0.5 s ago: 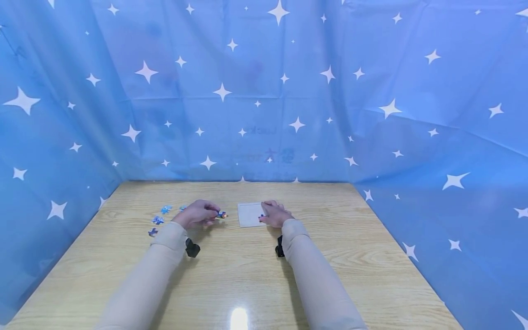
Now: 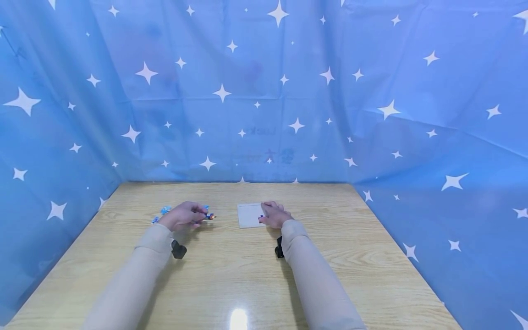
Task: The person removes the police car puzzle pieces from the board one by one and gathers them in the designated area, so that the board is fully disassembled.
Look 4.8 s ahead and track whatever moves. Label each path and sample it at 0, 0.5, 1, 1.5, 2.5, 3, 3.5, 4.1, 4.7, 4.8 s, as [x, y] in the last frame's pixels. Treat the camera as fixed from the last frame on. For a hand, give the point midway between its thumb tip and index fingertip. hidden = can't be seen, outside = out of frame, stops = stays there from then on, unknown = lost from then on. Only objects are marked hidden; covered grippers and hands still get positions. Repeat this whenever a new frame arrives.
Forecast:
blue, dark and orange puzzle piece: [210, 216] [199, 218] [188, 222] [182, 227] [181, 230] stops
left hand: [212, 215] [201, 217] [191, 221] [183, 228] [181, 228] [187, 220] [217, 214] [249, 211] [259, 213] [260, 213]

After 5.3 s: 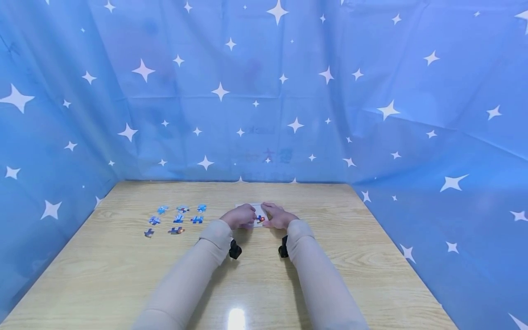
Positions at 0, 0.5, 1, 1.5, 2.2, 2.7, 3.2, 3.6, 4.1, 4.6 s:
purple-blue and red puzzle piece: [260, 217] [261, 216] [263, 215] [259, 215] [250, 217] [244, 218] [234, 220] [223, 221] [212, 222] [201, 223]
left hand: [262, 214] [265, 215] [267, 219] [265, 219] [256, 219] [250, 220] [240, 222] [229, 222] [217, 223] [208, 225]

